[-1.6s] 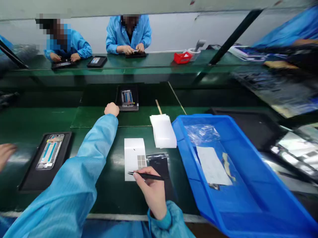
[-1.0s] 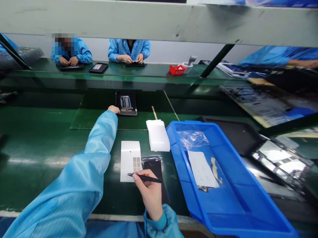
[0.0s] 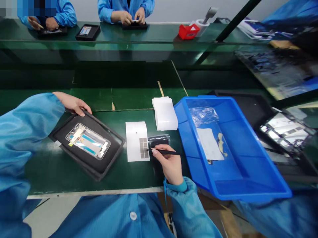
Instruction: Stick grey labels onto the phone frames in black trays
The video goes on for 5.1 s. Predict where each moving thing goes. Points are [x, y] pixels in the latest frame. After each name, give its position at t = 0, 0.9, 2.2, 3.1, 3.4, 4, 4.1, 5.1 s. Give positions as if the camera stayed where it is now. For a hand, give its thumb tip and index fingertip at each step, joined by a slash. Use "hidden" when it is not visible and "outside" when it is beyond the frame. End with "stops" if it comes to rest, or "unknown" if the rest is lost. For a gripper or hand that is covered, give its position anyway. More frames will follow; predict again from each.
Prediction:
black tweezers: [165, 152] [156, 141] [159, 147] [149, 147] [145, 143] [115, 129] stops
black tray with phone frame: [111, 104] [105, 143] stops
small grey label: hidden [143, 140] [141, 145] [130, 147] [126, 145] [100, 134] stops
right hand: [153, 150]/[156, 148] [147, 140]/[147, 139] [146, 146]/[148, 144] [136, 147]/[138, 146] [133, 143]/[136, 142] [104, 132]/[107, 132] stops

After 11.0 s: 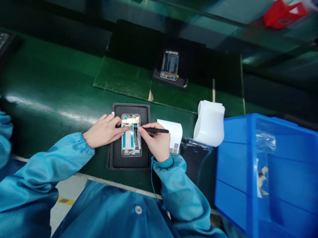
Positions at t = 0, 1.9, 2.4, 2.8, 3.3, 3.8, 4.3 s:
black tweezers: [153, 130] [153, 143] [155, 145] [164, 146] [250, 184] [194, 157] [192, 156]
black tray with phone frame: [130, 136] [57, 114] [17, 107] [17, 107] hidden hidden hidden
black tray with phone frame: [173, 64] [173, 64] [179, 61] [169, 63] [126, 143] [138, 139] [138, 139]
left hand: [122, 133]/[129, 127] [49, 84]/[37, 79] [158, 69]/[151, 68] [146, 57]/[142, 59] [130, 105]/[132, 105] [168, 147]/[177, 140] [163, 149]/[173, 140]
right hand: [139, 128]/[143, 127] [145, 143]/[145, 141] [147, 142]/[147, 141] [154, 144]/[155, 143] [223, 173]/[225, 168] [181, 153]/[182, 150] [179, 153]/[180, 150]

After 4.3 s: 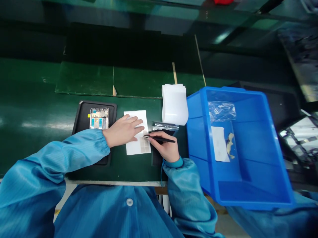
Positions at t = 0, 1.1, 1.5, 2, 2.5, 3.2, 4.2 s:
black tweezers: [160, 138] [160, 138] [161, 140] [160, 140] [167, 139] [123, 118] [121, 118]
small grey label: [145, 137] [145, 137] [145, 137] [145, 138] [143, 138] [107, 121] [107, 122]
left hand: [137, 138]/[143, 128] [137, 138]/[142, 128] [133, 136]/[141, 128] [133, 137]/[140, 129] [112, 122]/[115, 110] [93, 126]/[91, 116] [98, 126]/[101, 120]
right hand: [149, 138]/[150, 135] [149, 138]/[151, 136] [149, 140]/[151, 137] [149, 139]/[151, 137] [152, 138]/[156, 137] [111, 120]/[115, 119] [109, 121]/[114, 119]

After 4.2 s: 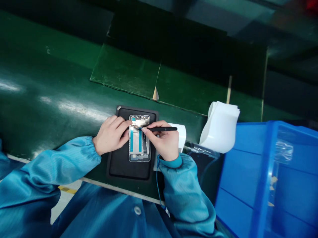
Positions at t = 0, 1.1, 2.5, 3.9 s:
black tweezers: [160, 129] [160, 128] [176, 150] [179, 169]
black tray with phone frame: [133, 143] [133, 143] [133, 143] [59, 123]
left hand: [127, 130]/[131, 123] [127, 130]/[131, 123] [131, 139]/[135, 132] [37, 103]/[32, 101]
right hand: [143, 128]/[148, 127] [143, 128]/[148, 128] [156, 147]/[162, 145] [165, 165]/[167, 164]

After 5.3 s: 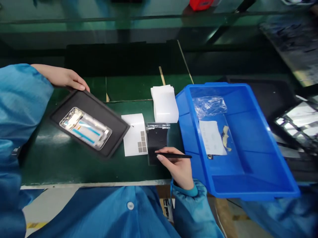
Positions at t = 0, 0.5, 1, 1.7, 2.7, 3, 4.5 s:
black tweezers: [173, 155] [159, 143] [158, 145] [157, 144] [156, 148] [150, 147] [111, 135]
black tray with phone frame: [90, 124] [90, 137] [87, 132] stops
small grey label: hidden [140, 144] [140, 144] [140, 144] [137, 147] [132, 147] [95, 139]
left hand: [82, 87]/[84, 88] [116, 111]/[120, 113] [135, 141]/[137, 140] [135, 141]/[137, 140] [132, 147]/[133, 148] [127, 145]/[129, 148] [89, 148]/[87, 139]
right hand: [158, 155]/[160, 152] [147, 143]/[149, 141] [146, 144]/[148, 142] [146, 144]/[148, 142] [142, 148]/[145, 145] [136, 148]/[139, 145] [100, 138]/[103, 137]

